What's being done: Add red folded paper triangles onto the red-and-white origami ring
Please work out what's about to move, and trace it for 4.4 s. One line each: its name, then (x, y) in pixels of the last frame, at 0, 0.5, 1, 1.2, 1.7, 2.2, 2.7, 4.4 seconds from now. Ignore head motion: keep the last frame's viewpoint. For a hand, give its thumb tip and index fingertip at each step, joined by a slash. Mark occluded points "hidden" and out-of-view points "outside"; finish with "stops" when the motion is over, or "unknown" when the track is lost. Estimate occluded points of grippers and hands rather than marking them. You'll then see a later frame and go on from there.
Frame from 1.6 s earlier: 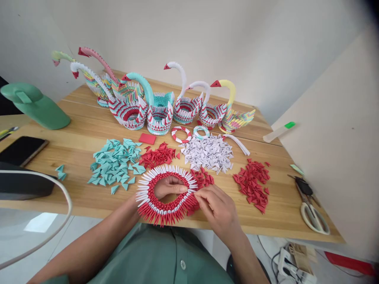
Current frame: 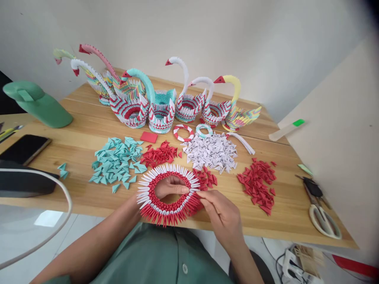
red-and-white origami ring: (169, 195) (169, 193) (169, 194) (170, 195) (170, 197) (171, 184) (173, 192) (165, 193)
red folded paper triangle: (197, 194) (200, 194) (196, 196) (196, 197) (190, 201) hidden hidden hidden
left hand: (189, 191)/(189, 192) (187, 190)/(187, 191) (190, 194)/(188, 192) (189, 194)/(185, 190) (191, 196)/(188, 197) (187, 187)/(187, 179) (189, 197)/(191, 196) (186, 184)/(185, 192)
right hand: (205, 199)/(196, 194) (206, 197)/(199, 193) (197, 194)/(195, 204) (196, 194)/(196, 205) (190, 202)/(190, 214) (192, 209)/(183, 222) (220, 183)/(215, 175) (221, 189)/(218, 183)

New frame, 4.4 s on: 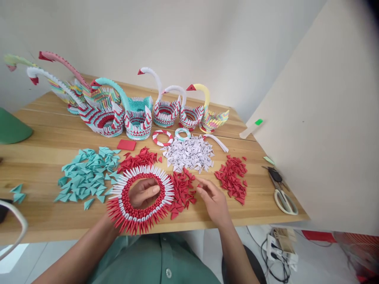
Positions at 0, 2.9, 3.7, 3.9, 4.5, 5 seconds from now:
red folded paper triangle: (195, 188) (172, 205) (172, 205) (172, 202) (173, 193) (169, 197)
left hand: (162, 187)/(162, 195) (159, 196)/(159, 197) (161, 197)/(159, 195) (161, 194)/(158, 194) stops
right hand: (198, 187)/(196, 182) (174, 203)/(174, 204) (172, 203)/(177, 202) (172, 202)/(177, 201) (175, 192)/(175, 191) (168, 195)/(168, 203)

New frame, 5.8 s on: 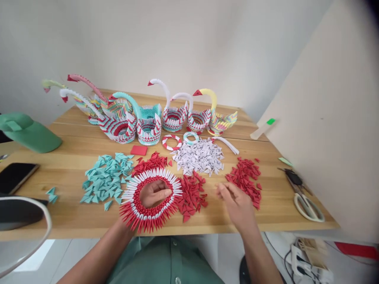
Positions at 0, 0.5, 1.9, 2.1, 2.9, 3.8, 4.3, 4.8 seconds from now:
red folded paper triangle: hidden (204, 185) (203, 199) (197, 198) (187, 205) (184, 205) (184, 203) (184, 201)
left hand: (174, 192)/(168, 194) (177, 197)/(173, 199) (179, 202)/(175, 203) (177, 200)/(174, 202) (174, 201)/(156, 208) (174, 197)/(155, 207) unknown
right hand: (215, 186)/(211, 190) (207, 185)/(205, 185) (205, 196)/(204, 199) (198, 197)/(197, 196) (190, 198)/(188, 205) (186, 198)/(187, 209) (186, 197)/(186, 208) (185, 195)/(186, 206)

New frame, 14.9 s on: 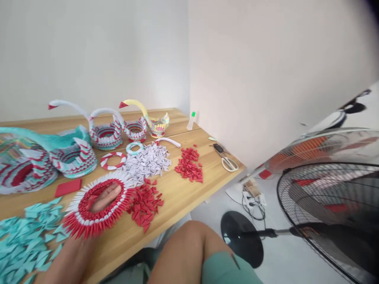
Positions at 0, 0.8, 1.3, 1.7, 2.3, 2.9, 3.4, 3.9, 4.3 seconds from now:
red-and-white origami ring: hidden (98, 201) (108, 207) stops
red folded paper triangle: hidden (150, 181) (155, 186) (151, 189) (151, 190) (151, 188) (151, 190) (148, 194) (147, 194)

